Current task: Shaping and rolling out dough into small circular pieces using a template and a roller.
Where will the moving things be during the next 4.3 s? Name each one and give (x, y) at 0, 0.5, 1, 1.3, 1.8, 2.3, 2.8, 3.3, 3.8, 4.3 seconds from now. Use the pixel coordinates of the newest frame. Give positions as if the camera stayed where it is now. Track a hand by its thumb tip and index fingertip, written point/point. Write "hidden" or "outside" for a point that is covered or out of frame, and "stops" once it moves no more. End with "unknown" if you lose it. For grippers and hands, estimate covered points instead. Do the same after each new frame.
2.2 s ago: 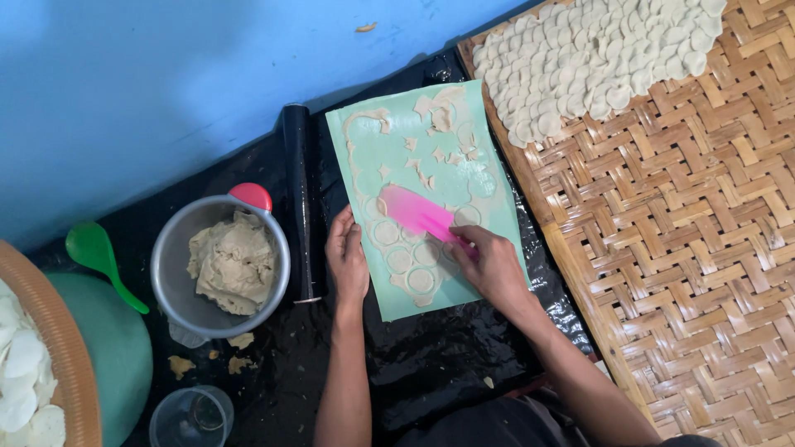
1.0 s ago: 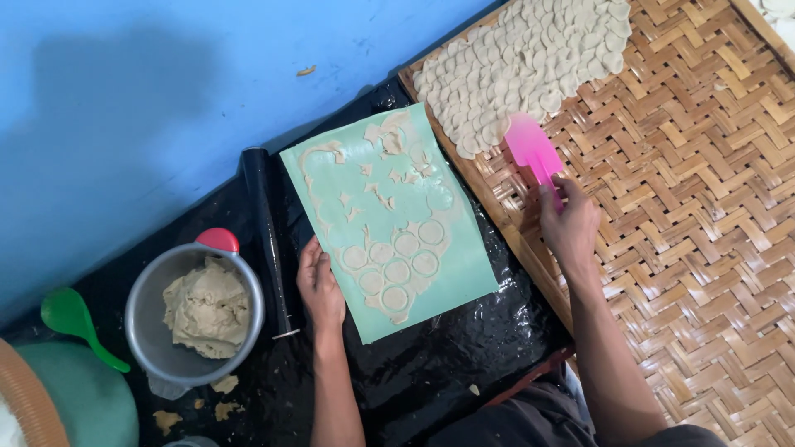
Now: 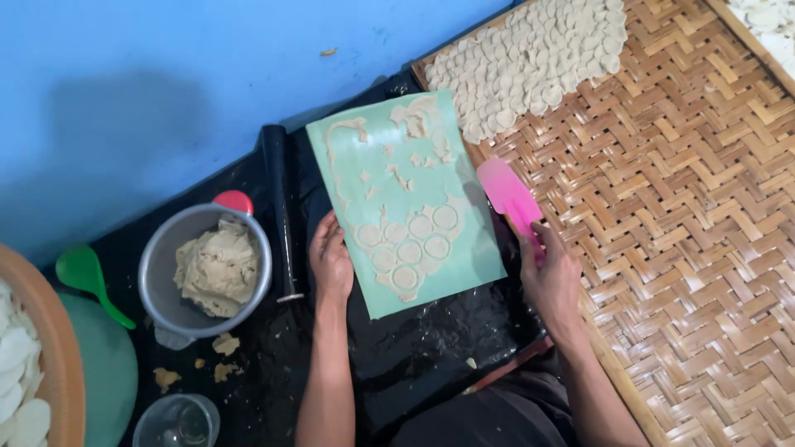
pink spatula: (513, 202) (413, 238) (410, 241) (407, 242) (422, 219) (520, 161) (530, 168) (529, 179) (522, 176) (455, 194)
mint green plastic sheet: (407, 202) (407, 202) (407, 202) (407, 202) (407, 202) (407, 202) (407, 202) (403, 207) (389, 159) (375, 142)
small dough circle: (368, 235) (368, 235) (368, 235) (368, 235) (379, 202) (495, 133) (477, 140) stops
small dough circle: (436, 247) (436, 247) (436, 247) (436, 247) (436, 247) (436, 247) (436, 247) (436, 245) (413, 213) (407, 192)
small dough circle: (445, 217) (445, 217) (445, 217) (445, 217) (445, 217) (445, 217) (445, 217) (442, 216) (427, 186) (417, 164)
small dough circle: (420, 226) (420, 226) (420, 226) (420, 226) (420, 226) (420, 226) (420, 226) (415, 223) (400, 190) (392, 172)
small dough circle: (409, 252) (409, 252) (409, 252) (409, 252) (409, 252) (409, 252) (409, 252) (406, 251) (384, 216) (380, 197)
small dough circle: (395, 232) (395, 232) (395, 232) (395, 232) (395, 232) (395, 232) (395, 232) (389, 230) (373, 194) (367, 176)
small dough circle: (384, 258) (384, 258) (384, 258) (384, 258) (384, 258) (384, 258) (384, 258) (378, 261) (357, 222) (356, 206)
small dough circle: (405, 277) (405, 277) (405, 277) (405, 277) (405, 277) (405, 277) (405, 277) (403, 280) (376, 243) (376, 223)
clump of dough scraps: (415, 120) (415, 120) (415, 120) (415, 120) (415, 120) (415, 120) (415, 120) (402, 125) (415, 75) (390, 59)
left hand: (341, 230)/(340, 209) (322, 224)/(331, 203) (323, 228)/(330, 205) (324, 229)/(330, 206) (326, 229)/(332, 206) (332, 233)/(336, 210) (335, 235)/(339, 210) (343, 256)/(343, 214) (325, 204)/(325, 183) (322, 191)/(316, 171)
right hand: (526, 241)/(535, 224) (443, 271)/(445, 253) (441, 271)/(442, 255) (437, 270)/(441, 254) (453, 255)/(449, 246) (535, 197)/(539, 189) (545, 201)/(554, 191) (542, 215)/(553, 203) (534, 216)/(543, 204) (478, 225)/(484, 211)

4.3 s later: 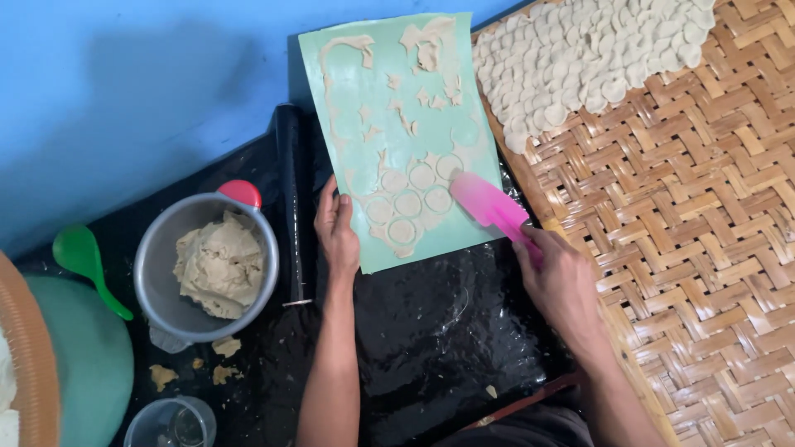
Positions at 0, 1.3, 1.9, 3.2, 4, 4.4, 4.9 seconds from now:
pink spatula: (493, 207) (565, 167) (578, 165) (501, 185) (493, 185) (517, 162) (586, 159)
small dough circle: (437, 200) (521, 133) (527, 140) (527, 140) (527, 140) hidden hidden
small dough circle: (448, 168) (450, 166) (451, 167) (451, 167) (450, 166) (477, 138) (558, 110)
right hand: (518, 245)/(525, 229) (576, 211)/(584, 201) (591, 211)/(601, 196) (522, 226)/(530, 215) (516, 217)/(525, 207) (543, 207)/(540, 203) (604, 197)/(607, 192)

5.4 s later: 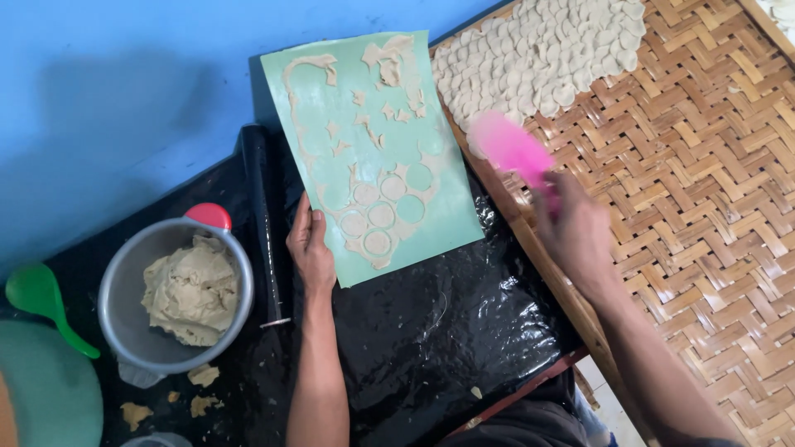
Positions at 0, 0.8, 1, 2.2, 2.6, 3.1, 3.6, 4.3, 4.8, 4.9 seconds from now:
pink spatula: (515, 150) (441, 200) (446, 188) (476, 179) (548, 155) (561, 152) (548, 144) (546, 149) (432, 214) (430, 214)
small dough circle: (393, 187) (390, 188) (391, 188) (440, 158) (520, 132) (524, 128) (506, 128) (506, 128) hidden hidden
right hand: (537, 192)/(545, 180) (466, 233)/(473, 220) (470, 226)/(477, 214) (497, 224)/(498, 217) (562, 192)/(570, 186) (575, 188)/(586, 178) (563, 186)/(570, 180) (557, 190)/(569, 177) (460, 245)/(468, 232) (459, 245)/(467, 232)

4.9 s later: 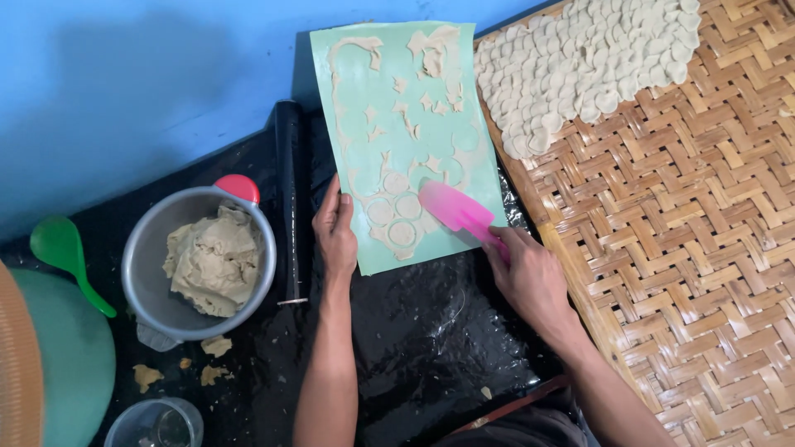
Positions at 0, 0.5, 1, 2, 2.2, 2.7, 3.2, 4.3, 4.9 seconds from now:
pink spatula: (460, 212) (449, 216) (522, 181) (576, 161) (468, 210) (447, 204) (459, 192) (434, 201) (548, 177)
small dough circle: (407, 206) (412, 204) (488, 154) hidden hidden hidden hidden hidden hidden
small dough circle: (395, 183) (396, 183) (398, 184) (396, 186) (395, 184) (394, 185) (394, 186) (395, 184) (518, 146)
right hand: (486, 247)/(494, 234) (476, 245)/(484, 233) (537, 229)/(539, 218) (591, 206)/(603, 193) (502, 246)/(505, 231) (471, 240)/(479, 227) (480, 232)/(488, 222) (462, 237)/(464, 228) (559, 224)/(556, 216)

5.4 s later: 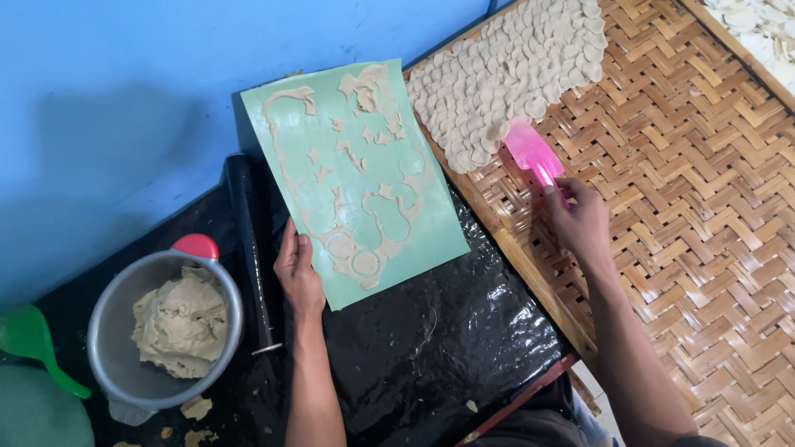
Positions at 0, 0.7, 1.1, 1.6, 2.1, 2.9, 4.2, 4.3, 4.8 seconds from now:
pink spatula: (534, 153) (450, 200) (386, 243) (379, 246) (377, 252) (412, 203) (558, 147) (563, 142) (410, 262)
small dough circle: (339, 246) (342, 244) (340, 245) (339, 243) (337, 243) (373, 183) (519, 123) (519, 123) hidden
right hand: (549, 187)/(556, 182) (479, 236)/(485, 223) (421, 272)/(423, 255) (413, 273)/(415, 258) (413, 277)/(410, 274) (447, 247)/(438, 244) (572, 189)/(579, 174) (579, 189)/(586, 173) (456, 285)/(449, 268)

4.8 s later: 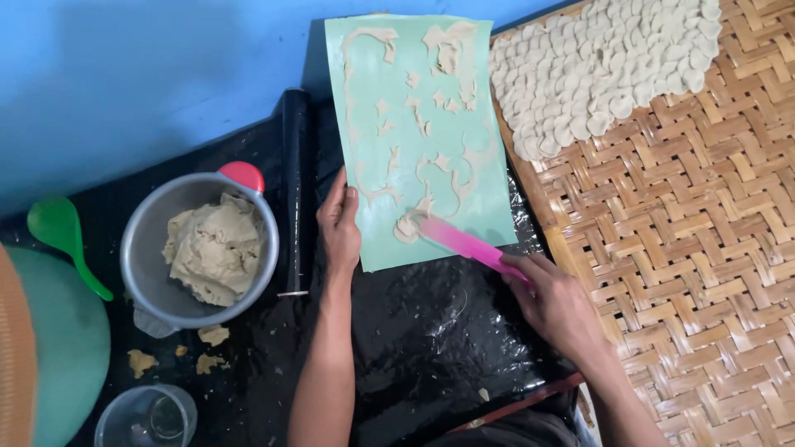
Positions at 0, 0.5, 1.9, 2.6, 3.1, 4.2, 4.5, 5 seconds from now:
pink spatula: (463, 243) (450, 218) (450, 229) (615, 173) (663, 148) (526, 207) (504, 170) (504, 173)
mint green plastic sheet: (422, 140) (421, 138) (421, 139) (432, 144) (441, 146) (425, 259) stops
small dough circle: (406, 228) (403, 227) (404, 226) (585, 142) (642, 109) hidden hidden hidden
clump of dough scraps: (446, 52) (446, 51) (446, 51) (453, 51) (453, 53) (431, 159) (428, 162) (441, 163)
left hand: (353, 188)/(350, 163) (352, 186)/(350, 162) (353, 187)/(350, 163) (358, 189)/(355, 163) (362, 191)/(357, 165) (356, 342)/(331, 331) (370, 352)/(346, 339) (374, 351)/(342, 336)
right hand: (508, 278)/(503, 259) (488, 248)/(484, 234) (482, 259)/(485, 245) (620, 218)/(632, 208) (667, 189)/(678, 177) (553, 255)/(558, 234) (529, 212)/(529, 192) (537, 221)/(534, 197)

